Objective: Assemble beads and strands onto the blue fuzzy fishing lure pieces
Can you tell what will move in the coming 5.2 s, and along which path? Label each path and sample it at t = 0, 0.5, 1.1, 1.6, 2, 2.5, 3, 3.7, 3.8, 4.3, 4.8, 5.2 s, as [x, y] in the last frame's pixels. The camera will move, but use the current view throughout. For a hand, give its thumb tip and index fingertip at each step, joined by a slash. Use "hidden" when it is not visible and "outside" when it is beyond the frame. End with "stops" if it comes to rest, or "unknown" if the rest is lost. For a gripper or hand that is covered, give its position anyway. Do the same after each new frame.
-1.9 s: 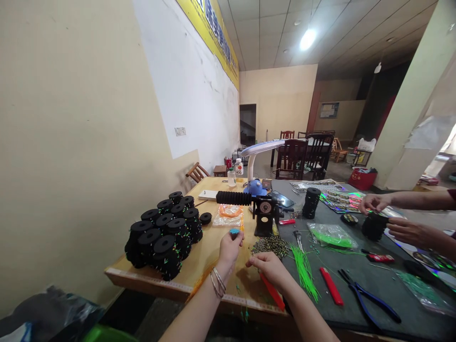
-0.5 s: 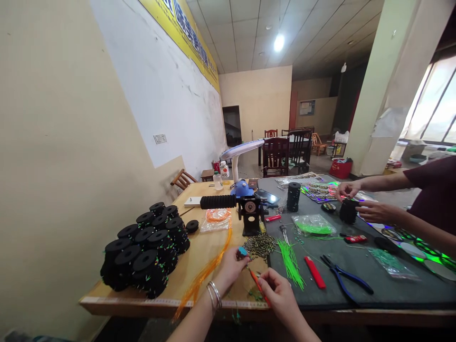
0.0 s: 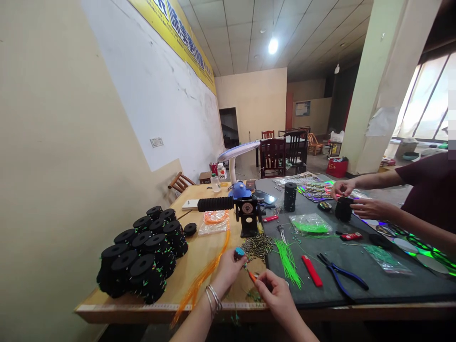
blue fuzzy lure piece: [239, 253] [243, 249] [291, 232] [292, 235] [266, 230] [226, 270] [224, 275] stops
left hand: [248, 257]/[246, 257] [252, 252]/[250, 253] [294, 236]/[291, 238] [294, 239]/[291, 239] [279, 234]/[273, 237] [242, 272]/[240, 273] [241, 279]/[239, 277] [243, 282]/[242, 277] [243, 283]/[241, 277] [243, 282]/[242, 276] [244, 282]/[241, 278] [245, 286]/[241, 283]
right hand: [255, 279]/[259, 289] [256, 281]/[259, 289] [255, 292]/[258, 295] [255, 294]/[257, 295] [255, 283]/[259, 292] [250, 276]/[255, 286] [243, 282]/[246, 291] stops

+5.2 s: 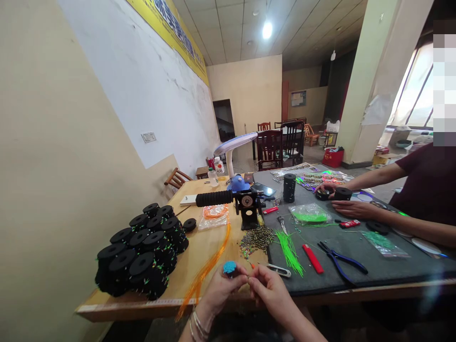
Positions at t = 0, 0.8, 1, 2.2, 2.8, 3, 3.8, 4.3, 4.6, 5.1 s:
blue fuzzy lure piece: [229, 269] [233, 269] [233, 268] [240, 276] [240, 275] stops
orange-handled needle tool: [254, 269] [253, 271] [252, 270] [263, 283] [263, 283] [263, 282] [255, 270] stops
left hand: [249, 278]/[244, 275] [250, 273]/[247, 274] [248, 267]/[245, 272] [256, 277]/[255, 284] [255, 274]/[252, 284] [254, 274]/[252, 275] [252, 272]/[252, 272] [252, 272]/[251, 272] [252, 271]/[252, 271] [253, 274]/[250, 276]
right hand: [247, 276]/[252, 284] [247, 274]/[252, 279] [249, 277]/[251, 282] [255, 263]/[259, 270] [256, 264]/[260, 270] [257, 264]/[261, 270] [253, 275]/[259, 282] stops

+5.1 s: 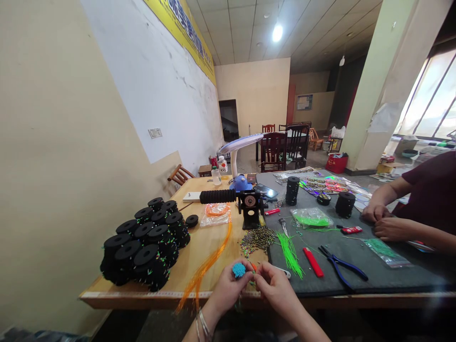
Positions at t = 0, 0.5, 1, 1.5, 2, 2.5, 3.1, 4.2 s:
blue fuzzy lure piece: [239, 271] [240, 273] [231, 258] [247, 277] [232, 261] [235, 268] [243, 278] [230, 262]
orange-handled needle tool: [255, 269] [255, 268] [256, 269] [257, 273] [254, 268] [263, 280] stops
left hand: [254, 273]/[251, 275] [256, 275]/[251, 276] [243, 257]/[238, 261] [254, 273]/[258, 272] [250, 267]/[246, 259] [250, 268]/[248, 271] [255, 273]/[257, 278] [245, 261]/[243, 267]
right hand: [254, 274]/[259, 282] [255, 276]/[254, 282] [255, 274]/[260, 277] [254, 264]/[257, 274] [251, 267]/[256, 273] [262, 265]/[263, 273] [255, 266]/[256, 279] [261, 264]/[261, 257]

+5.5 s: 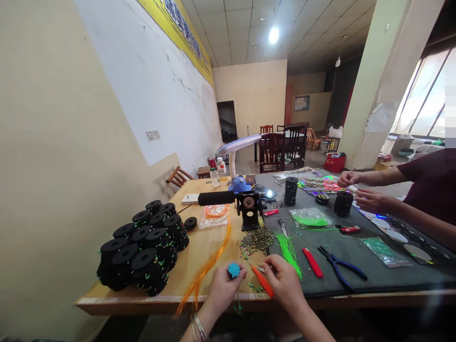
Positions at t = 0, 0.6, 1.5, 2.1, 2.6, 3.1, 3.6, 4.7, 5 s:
blue fuzzy lure piece: [234, 271] [237, 274] [235, 269] [234, 269] [223, 269] [226, 271] [229, 272] [235, 272] [233, 268]
orange-handled needle tool: [262, 280] [253, 270] [259, 279] [256, 272] [256, 270] [259, 265] [253, 271] [255, 272] [255, 276]
silver thread snips: hidden hidden hidden hidden [266, 260] [270, 263] [274, 267] stops
left hand: [248, 270]/[244, 273] [254, 272]/[252, 273] [250, 267]/[247, 274] [248, 268]/[245, 273] [238, 263]/[236, 268] [241, 265]/[238, 272] [243, 267]/[241, 274] [249, 269]/[246, 280] [248, 267]/[242, 277]
right hand: [263, 262]/[263, 270] [253, 274]/[253, 284] [255, 268]/[255, 274] [257, 270]/[257, 275] [262, 271]/[261, 273] [258, 267]/[258, 270] [252, 272]/[247, 267] [257, 275]/[249, 268] [258, 281]/[248, 277]

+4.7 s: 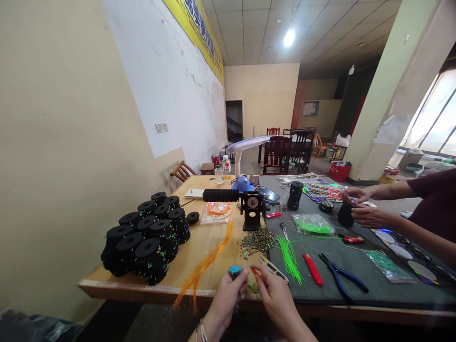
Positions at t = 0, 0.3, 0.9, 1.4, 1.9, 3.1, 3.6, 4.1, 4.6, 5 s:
blue fuzzy lure piece: [235, 271] [234, 266] [235, 268] [244, 271] [242, 272] [247, 272] [248, 275] [238, 267] stops
left hand: [250, 269]/[246, 279] [249, 266]/[242, 276] [248, 267]/[243, 276] [244, 276]/[247, 274] [241, 276]/[246, 274] [241, 273]/[246, 271] [246, 272]/[248, 269] [250, 262]/[246, 275] [250, 262]/[246, 274] [253, 267]/[249, 270]
right hand: [257, 275]/[249, 269] [258, 282]/[248, 276] [256, 278]/[249, 272] [262, 282]/[249, 272] [260, 282]/[248, 274] [258, 278]/[252, 276] [258, 276]/[254, 279] [257, 272]/[253, 277] [259, 272]/[255, 280] [258, 276]/[253, 281]

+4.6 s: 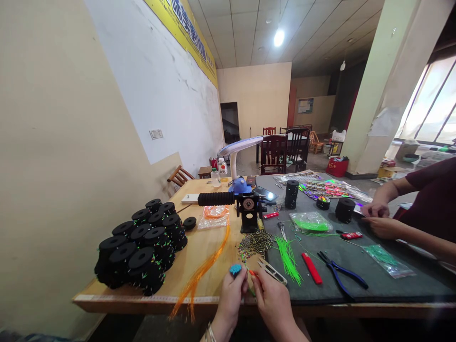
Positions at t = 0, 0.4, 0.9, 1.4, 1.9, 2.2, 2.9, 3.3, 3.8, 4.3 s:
blue fuzzy lure piece: [235, 271] [235, 274] [243, 295] [241, 288] [241, 282] [241, 280] [236, 274] [234, 274] [238, 275] [239, 277]
orange-handled needle tool: [252, 273] [255, 278] [265, 298] [266, 295] [267, 286] [281, 260] [278, 269] stops
blue-handled pliers: [339, 272] [339, 272] [339, 272] [339, 272] [339, 272] [339, 272] [334, 267] [290, 297] [273, 302] [273, 304]
left hand: [247, 265]/[244, 278] [249, 270]/[246, 273] [255, 298]/[259, 281] [254, 291]/[254, 292] [257, 284]/[254, 291] [258, 281]/[254, 288] [252, 276]/[250, 278] [250, 274]/[248, 275] [255, 277]/[252, 282] [256, 279]/[252, 279]
right hand: [256, 275]/[253, 283] [256, 279]/[251, 284] [268, 300]/[262, 302] [268, 296]/[264, 302] [269, 289]/[264, 295] [285, 265]/[278, 258] [334, 270]/[339, 264] [289, 304]/[284, 290] [276, 314]/[268, 299] [274, 319]/[268, 307]

